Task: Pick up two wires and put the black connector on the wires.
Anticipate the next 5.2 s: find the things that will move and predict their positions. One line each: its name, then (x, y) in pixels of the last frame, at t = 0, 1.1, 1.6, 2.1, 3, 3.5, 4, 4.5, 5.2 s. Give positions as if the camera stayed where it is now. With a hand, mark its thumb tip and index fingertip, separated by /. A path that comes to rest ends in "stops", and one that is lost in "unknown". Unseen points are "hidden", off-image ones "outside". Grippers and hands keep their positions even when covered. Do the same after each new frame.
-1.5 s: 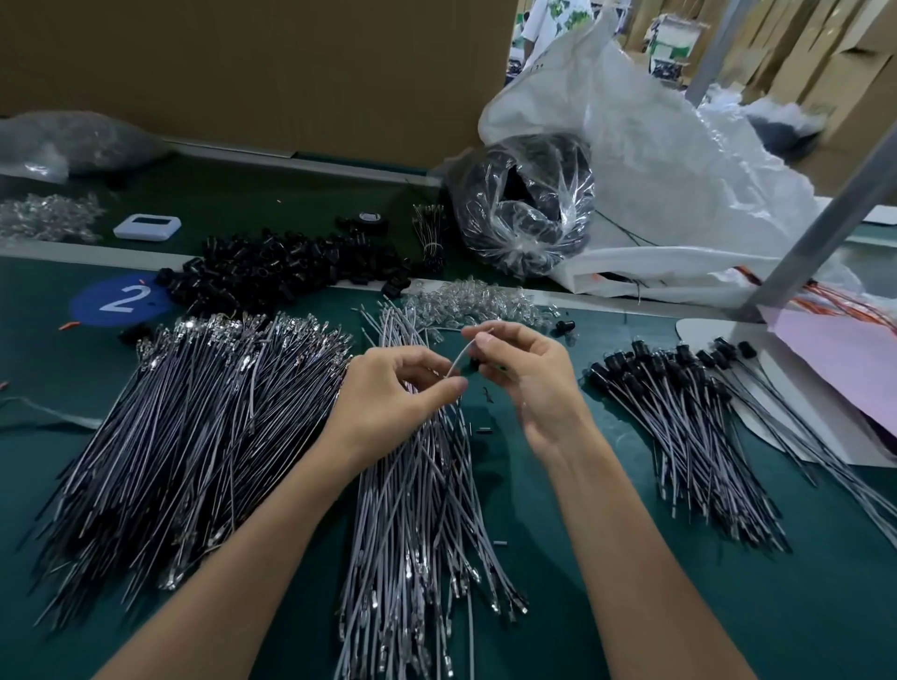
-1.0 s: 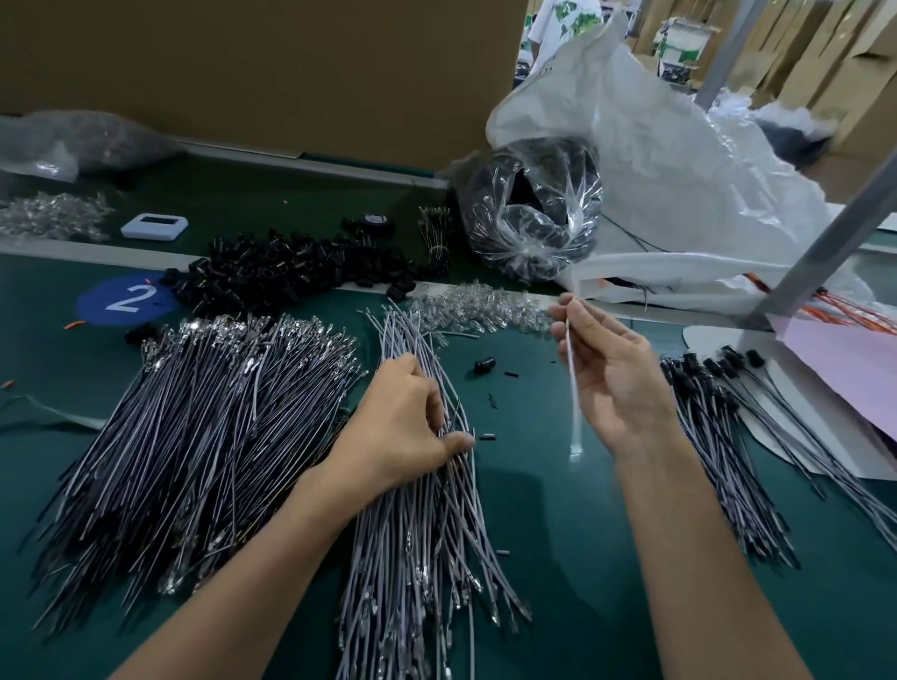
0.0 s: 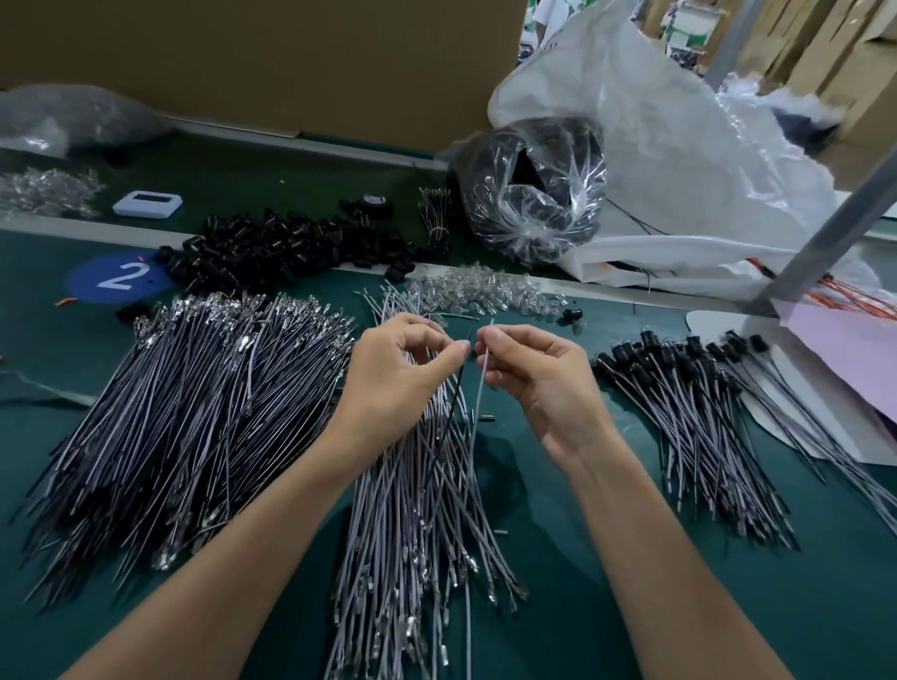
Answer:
gray wire with metal terminal: (478, 407) (505, 382) (570, 345) (544, 375) (511, 326) (487, 340) (490, 344) (491, 342) (488, 361)
black wire with metal terminal: (455, 395) (509, 375) (571, 343) (544, 372) (518, 336) (484, 344) (485, 347) (487, 349) (486, 359)
small black connector: hidden hidden hidden hidden (457, 319) (444, 329) (442, 326) (447, 335) (470, 344)
left hand: (469, 345)/(465, 359) (505, 395)/(518, 402) (519, 425)/(528, 420) (399, 269)/(404, 249) (465, 329)/(465, 310) (443, 340)/(439, 312) (442, 337)/(432, 307) (451, 345)/(441, 315) (464, 342)/(462, 332)
right hand: (485, 336)/(476, 335) (532, 305)/(527, 310) (597, 298)/(594, 290) (540, 321)/(546, 325) (501, 337)/(515, 336) (487, 358)/(501, 335) (489, 358)/(510, 326) (489, 357)/(509, 324) (471, 359)/(478, 344)

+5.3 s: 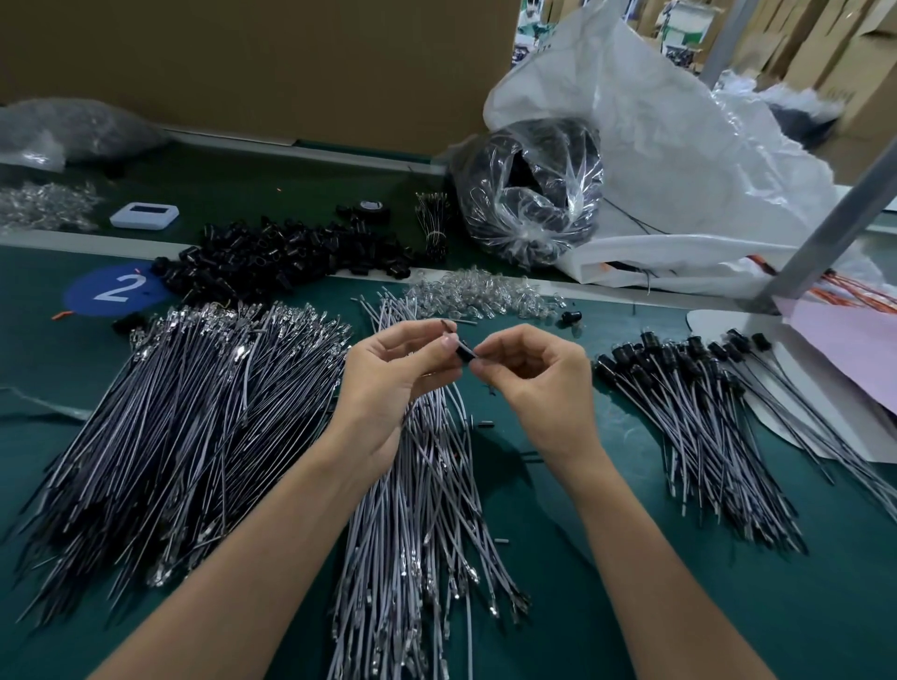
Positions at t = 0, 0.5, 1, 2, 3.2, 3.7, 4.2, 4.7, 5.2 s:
gray wire with metal terminal: (484, 365) (467, 347) (475, 343) hidden (489, 386) (486, 399) (487, 403) (475, 400) (481, 406)
black wire with metal terminal: (484, 364) (483, 372) hidden hidden (520, 429) (512, 428) (501, 418) (495, 428) (495, 433)
small black connector: (464, 352) (427, 324) (451, 332) (471, 352) (461, 344) (453, 331) (456, 341) (447, 340) (455, 338)
left hand: (456, 344)/(458, 331) (415, 325)/(416, 309) (437, 341)/(426, 323) (462, 347)/(466, 336) (468, 347)/(481, 339) (470, 338)/(466, 322) (439, 324)/(444, 317) (428, 317)/(444, 307) (437, 322)/(440, 312)
right hand: (467, 364)/(474, 354) (475, 356)/(476, 354) (478, 348)/(478, 351) (470, 361)/(474, 347) (466, 360)/(476, 327) (461, 363)/(459, 364) (458, 362)/(461, 363) (451, 365)/(457, 373) (462, 356)/(471, 373)

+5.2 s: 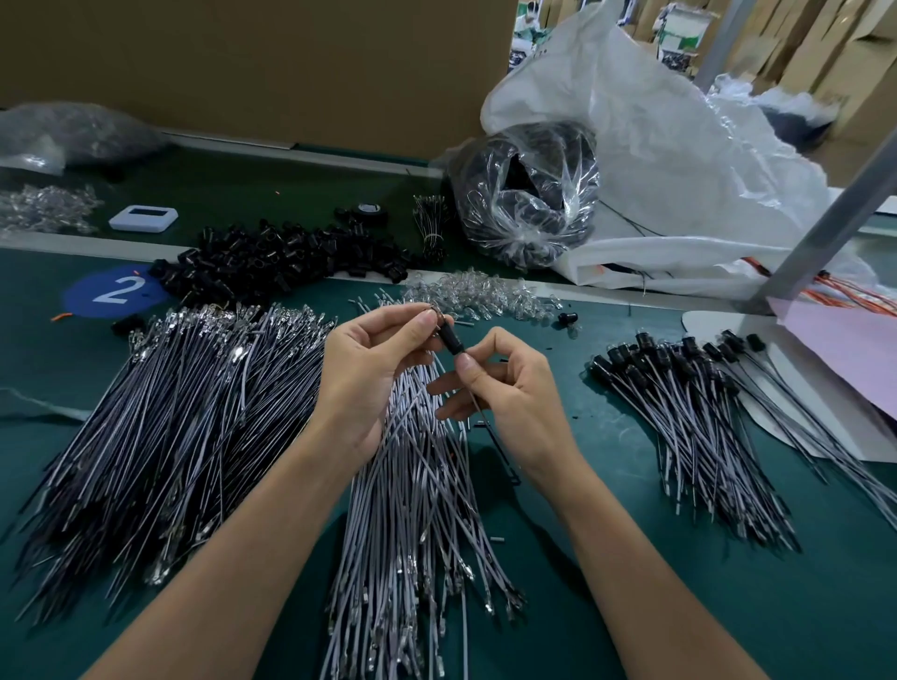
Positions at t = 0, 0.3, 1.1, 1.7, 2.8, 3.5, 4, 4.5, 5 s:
gray wire with metal terminal: (476, 405) (477, 406) (469, 391) hidden (402, 348) (455, 365) (453, 367) (454, 371) (445, 363)
black wire with metal terminal: (491, 432) (492, 434) hidden hidden (467, 358) (503, 387) (498, 387) (501, 390) (514, 388)
small black connector: (450, 338) (448, 343) (452, 342) (460, 323) (390, 284) (459, 330) (454, 326) (457, 329) (446, 322)
left hand: (433, 322)/(436, 313) (439, 319)/(441, 315) (440, 325)/(440, 330) (471, 346)/(475, 331) (399, 299)/(416, 298) (494, 370)/(480, 347) (497, 376)/(472, 348) (490, 373)/(477, 348) (473, 362)/(468, 341)
right hand: (458, 357)/(466, 373) (453, 363)/(466, 378) (457, 359)/(459, 362) (462, 351)/(468, 361) (455, 363)/(456, 370) (494, 336)/(487, 340) (490, 338)/(482, 341) (502, 338)/(492, 339) (527, 331)/(513, 329)

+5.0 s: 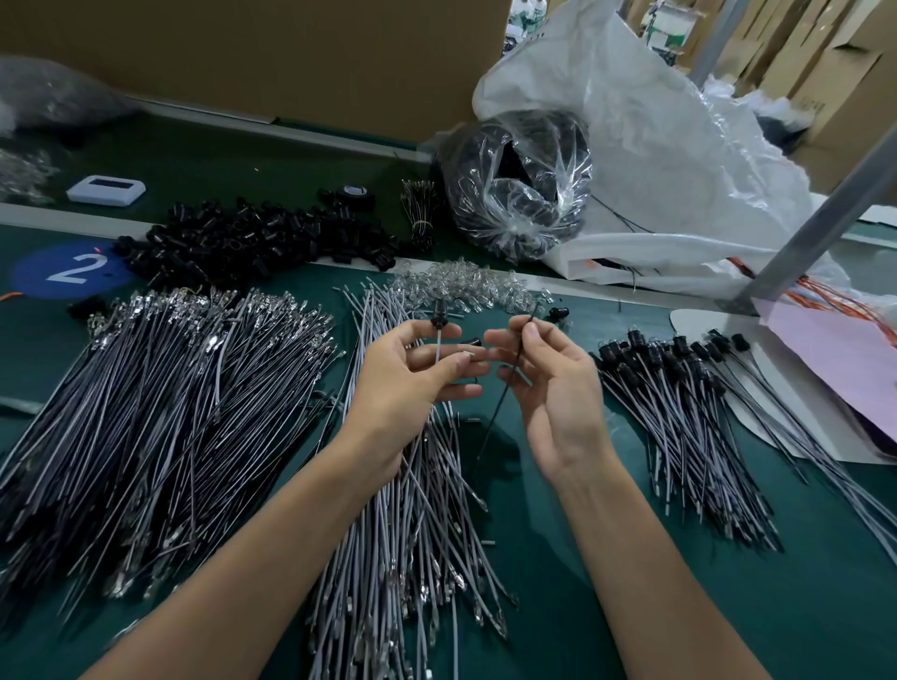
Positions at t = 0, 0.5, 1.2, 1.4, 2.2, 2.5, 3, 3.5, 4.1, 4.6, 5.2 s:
gray wire with metal terminal: (436, 358) (432, 351) (438, 352) (432, 381) (442, 355) (445, 360) (448, 361) (471, 339) (455, 361) (450, 358) (445, 355)
black wire with metal terminal: (507, 386) (541, 401) (518, 364) (527, 357) (483, 374) (483, 373) (481, 354) (502, 352) (496, 325) (493, 325) (531, 361)
small black connector: (439, 314) (432, 309) (440, 314) (436, 308) (407, 286) (408, 287) (398, 296) (440, 312) (437, 294) (448, 298) (445, 300)
left hand: (466, 357)/(461, 335) (458, 346)/(458, 327) (465, 351)/(465, 333) (446, 316)/(461, 327) (416, 302)/(424, 305) (417, 302)/(426, 304) (410, 303)/(423, 301) (448, 334)/(455, 313) (444, 317)/(450, 293) (449, 326)/(458, 285) (448, 314)/(450, 299)
right hand: (522, 326)/(509, 324) (526, 329)/(510, 324) (473, 354)/(472, 347) (485, 342)/(484, 342) (435, 369)/(437, 384) (440, 366)/(442, 390) (455, 350)/(447, 364) (478, 340)/(478, 343) (496, 328)/(492, 328) (501, 331)/(492, 324) (464, 339)/(469, 336)

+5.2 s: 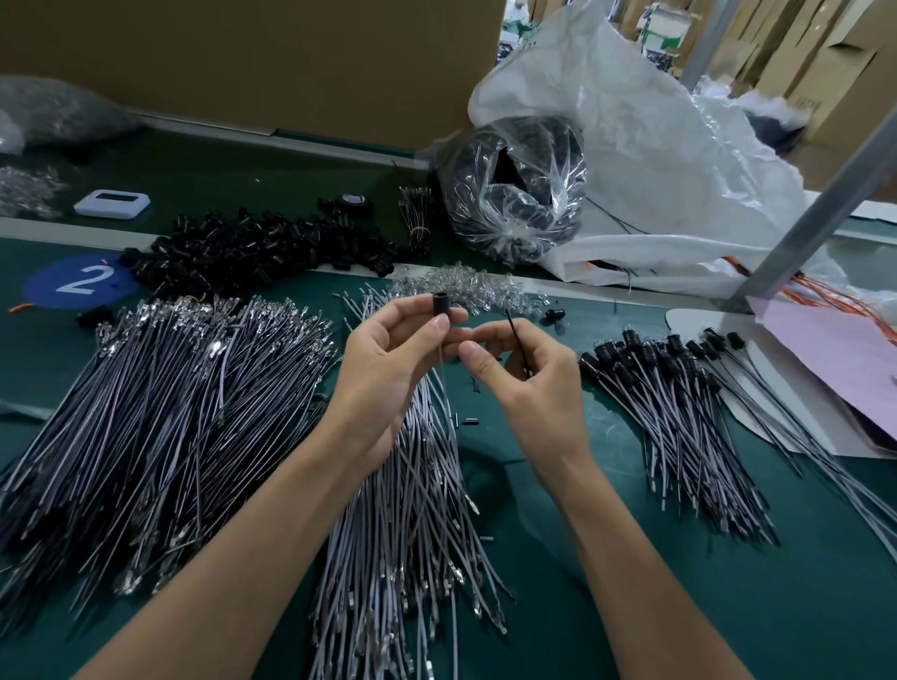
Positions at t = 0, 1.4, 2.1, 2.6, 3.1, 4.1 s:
gray wire with metal terminal: (442, 358) (407, 362) (408, 363) (409, 365) hidden hidden
black wire with metal terminal: (524, 362) (516, 334) (517, 333) (516, 338) (516, 340) (519, 347)
small black connector: (440, 304) (459, 331) (461, 329) (462, 333) (465, 335) (461, 342)
left hand: (443, 318)/(445, 303) (445, 325)/(473, 324) (448, 327)/(472, 327) (449, 332)/(471, 331) (456, 338)/(458, 330) (448, 344)/(458, 331)
right hand: (459, 342)/(464, 338) (501, 331)/(490, 324) (504, 333)/(492, 323) (495, 335)/(485, 324) (500, 338)/(493, 334) (493, 341)/(488, 340)

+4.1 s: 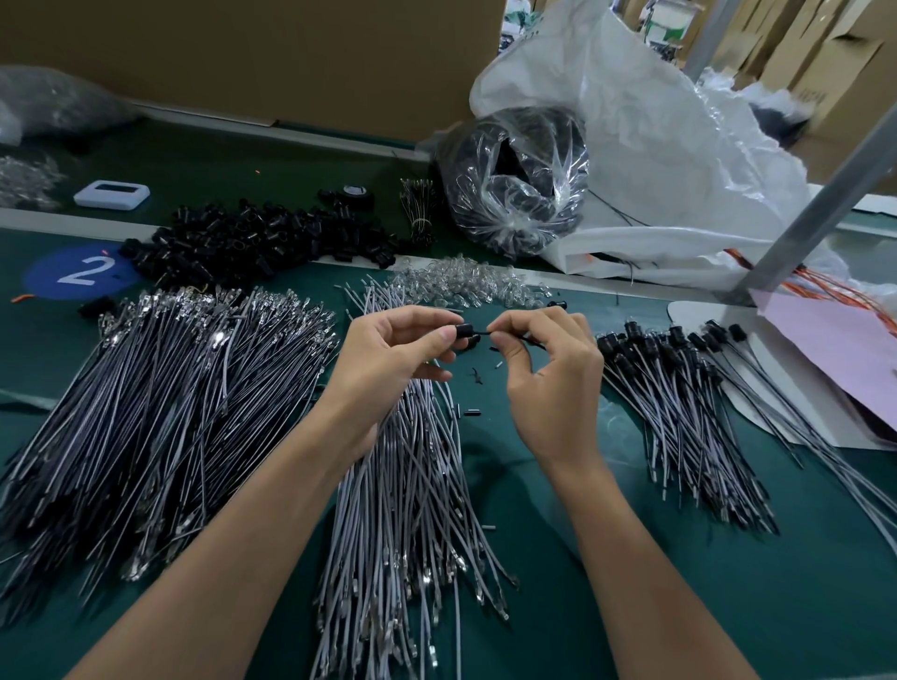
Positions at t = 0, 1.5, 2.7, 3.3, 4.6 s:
black wire with metal terminal: (521, 338) (550, 350) (478, 391) (548, 342) (537, 398)
small black connector: (464, 332) (424, 299) stops
left hand: (451, 334)/(461, 321) (415, 310)/(437, 305) (411, 309)/(431, 306) stops
right hand: (496, 331)/(491, 330) (536, 332)/(523, 337) (465, 404)/(468, 402) (530, 353)/(530, 353) (488, 337)/(486, 373)

